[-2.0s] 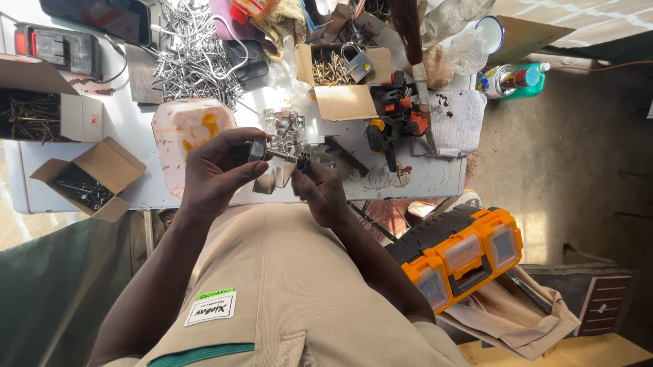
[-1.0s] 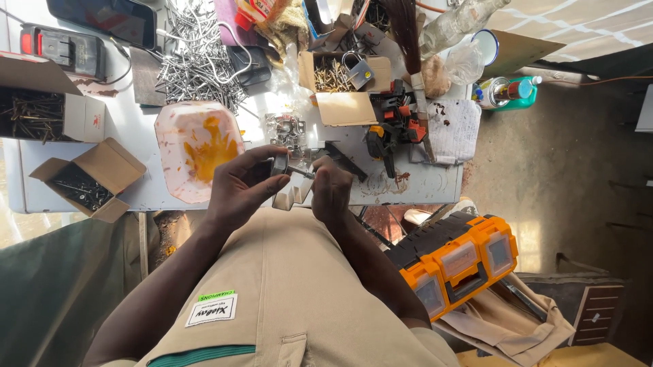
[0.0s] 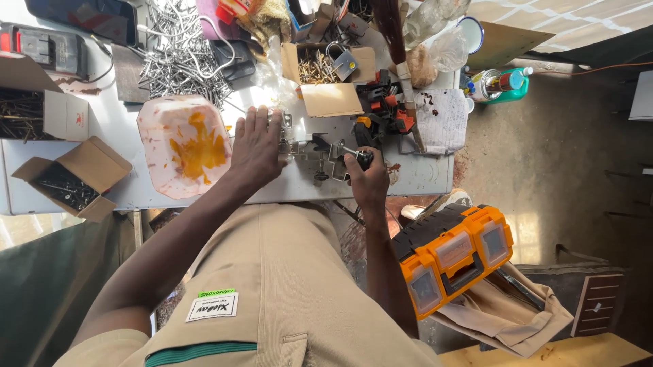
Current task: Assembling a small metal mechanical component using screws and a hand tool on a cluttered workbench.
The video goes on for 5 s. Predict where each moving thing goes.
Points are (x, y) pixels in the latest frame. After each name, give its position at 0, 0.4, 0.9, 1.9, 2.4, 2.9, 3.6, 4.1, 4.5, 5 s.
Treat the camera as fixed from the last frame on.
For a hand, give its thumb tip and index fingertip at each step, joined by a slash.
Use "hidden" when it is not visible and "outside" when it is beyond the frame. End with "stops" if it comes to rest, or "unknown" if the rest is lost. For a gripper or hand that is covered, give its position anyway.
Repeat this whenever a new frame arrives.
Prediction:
metal bracket clamp with black screw knob: (347, 160) (342, 156) (345, 154) (251, 166) (220, 201) (303, 195) (379, 162) (375, 154) (346, 149) (331, 132)
metal bracket clamp with black screw knob: (317, 158) (317, 158) (317, 158) (317, 158) (317, 158) (317, 158) (339, 138) (329, 145) (323, 145) (313, 135)
left hand: (284, 163)/(278, 113) (301, 150)/(301, 121) (277, 150)/(279, 147) (234, 174)/(216, 149) (205, 165)/(209, 189) (305, 151)/(294, 139) (328, 141)/(323, 142) (332, 155)/(328, 129) (322, 162)/(325, 130) (311, 155)/(320, 135)
right hand: (353, 154)/(360, 153) (345, 150)/(348, 151) (348, 150)/(355, 146) (260, 169)/(258, 163) (205, 213)/(213, 193) (292, 198)/(305, 205) (366, 171)/(379, 175) (369, 164)/(383, 153) (343, 165)/(349, 149) (324, 154)/(321, 147)

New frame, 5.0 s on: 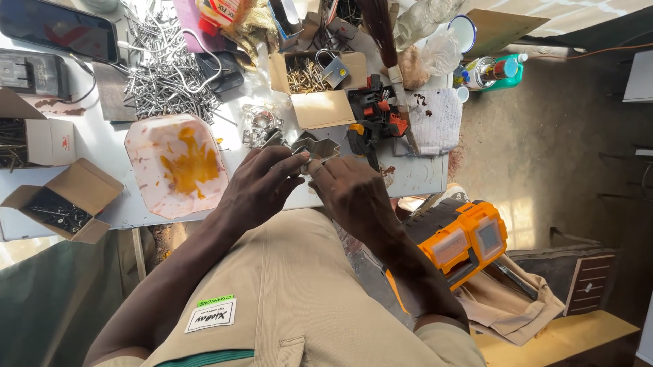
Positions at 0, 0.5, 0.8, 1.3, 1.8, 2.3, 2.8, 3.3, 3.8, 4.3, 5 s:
metal bracket clamp with black screw knob: (320, 151) (317, 158) (311, 163) (319, 178) (318, 172) (295, 173) (288, 171) (279, 162) (277, 163) (281, 169) (289, 190)
metal bracket clamp with black screw knob: (302, 155) (298, 166) (295, 173) (307, 183) (304, 182) (273, 202) (272, 203) (268, 189) (272, 188) (278, 196) (280, 220)
left hand: (302, 174)/(310, 156) (293, 179)/(303, 164) (303, 190)/(298, 153) (308, 200)/(305, 170) (305, 207)/(309, 158) (299, 206)/(295, 168) (287, 207)/(287, 183) (283, 188)/(281, 162) (280, 195)/(274, 164) (285, 204)/(277, 172) (283, 240)/(280, 180)
right hand: (314, 174)/(311, 167) (312, 178)/(302, 177) (314, 183)/(307, 185) (323, 189)/(336, 177) (315, 171)/(319, 159) (292, 176)/(296, 153) (289, 180)/(292, 154) (311, 148)/(308, 151) (309, 170)/(309, 131) (315, 183)/(314, 160) (300, 196)/(291, 169)

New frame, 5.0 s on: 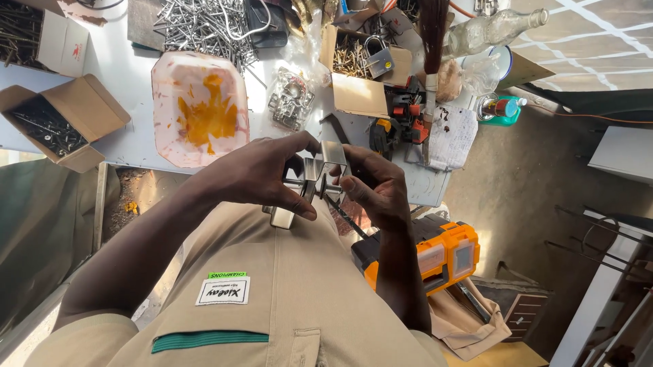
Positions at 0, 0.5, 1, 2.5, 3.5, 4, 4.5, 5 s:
metal bracket clamp with black screw knob: (331, 169) (326, 170) (322, 175) (317, 175) (319, 173) (322, 126) (324, 97) (315, 94)
metal bracket clamp with black screw knob: (292, 198) (289, 202) (287, 200) (283, 200) (283, 198) (290, 163) (288, 133) (281, 130)
left hand: (316, 219)/(318, 157) (310, 202)/(318, 174) (301, 198)/(318, 173) (295, 200)/(311, 177) (300, 193)/(316, 166) (313, 155)/(318, 124) (311, 128)/(313, 88) (301, 124)/(305, 83)
right hand: (344, 178)/(335, 149) (341, 182)/(331, 153) (362, 182)/(352, 178) (341, 226)/(359, 173) (341, 216)/(365, 175) (353, 137)/(344, 144) (369, 95)/(338, 120) (337, 117)/(335, 99)

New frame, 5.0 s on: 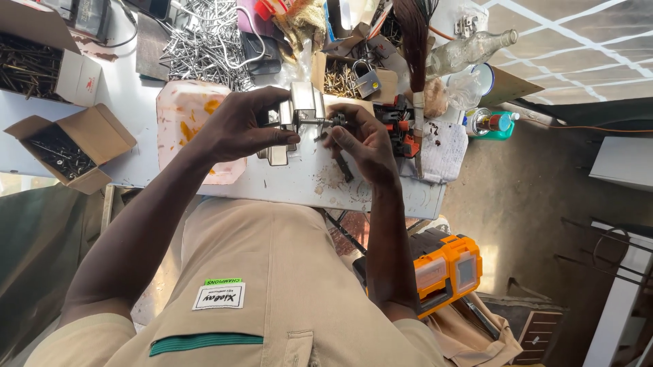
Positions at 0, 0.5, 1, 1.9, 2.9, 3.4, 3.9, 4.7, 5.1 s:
metal bracket clamp with black screw knob: (309, 109) (309, 109) (307, 109) (311, 120) (318, 127) stops
metal bracket clamp with black screw knob: (279, 143) (278, 142) (276, 143) (280, 150) (286, 156) stops
left hand: (296, 137)/(299, 100) (293, 135)/(295, 97) (293, 138)/(294, 100) (295, 143)/(301, 106) (304, 165)/(312, 125) (306, 161)/(314, 123) (305, 154)/(311, 121) (304, 159)/(310, 126) (308, 163)/(314, 130)
right hand: (330, 129)/(328, 113) (352, 100)/(327, 149) (329, 135)/(326, 114) (361, 112)/(325, 154) (354, 124)/(333, 166) (355, 125)/(333, 163) (348, 141)/(340, 124) (338, 153)/(341, 129) (343, 145)/(335, 134)

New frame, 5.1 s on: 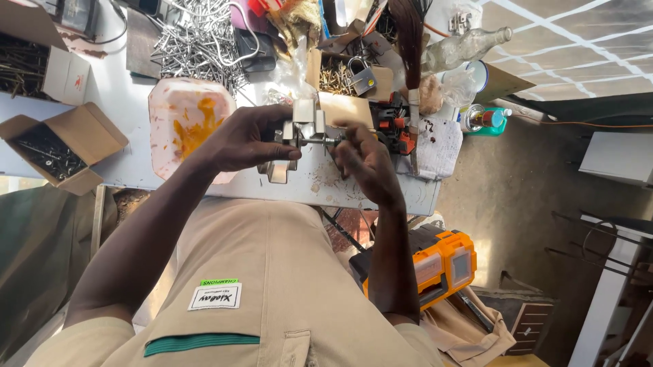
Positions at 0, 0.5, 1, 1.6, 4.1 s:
metal bracket clamp with black screw knob: (310, 125) (311, 130) (313, 145) (333, 150) (326, 158)
metal bracket clamp with black screw knob: (280, 158) (278, 163) (275, 167) (312, 159) (314, 162)
left hand: (302, 161)/(308, 128) (301, 153)/(307, 128) (299, 155)/(303, 129) (319, 176)/(326, 138) (340, 185)/(318, 152)
right hand: (337, 143)/(329, 132) (326, 151)/(326, 141) (330, 147)/(330, 173) (347, 125)/(335, 166) (352, 125)/(345, 153)

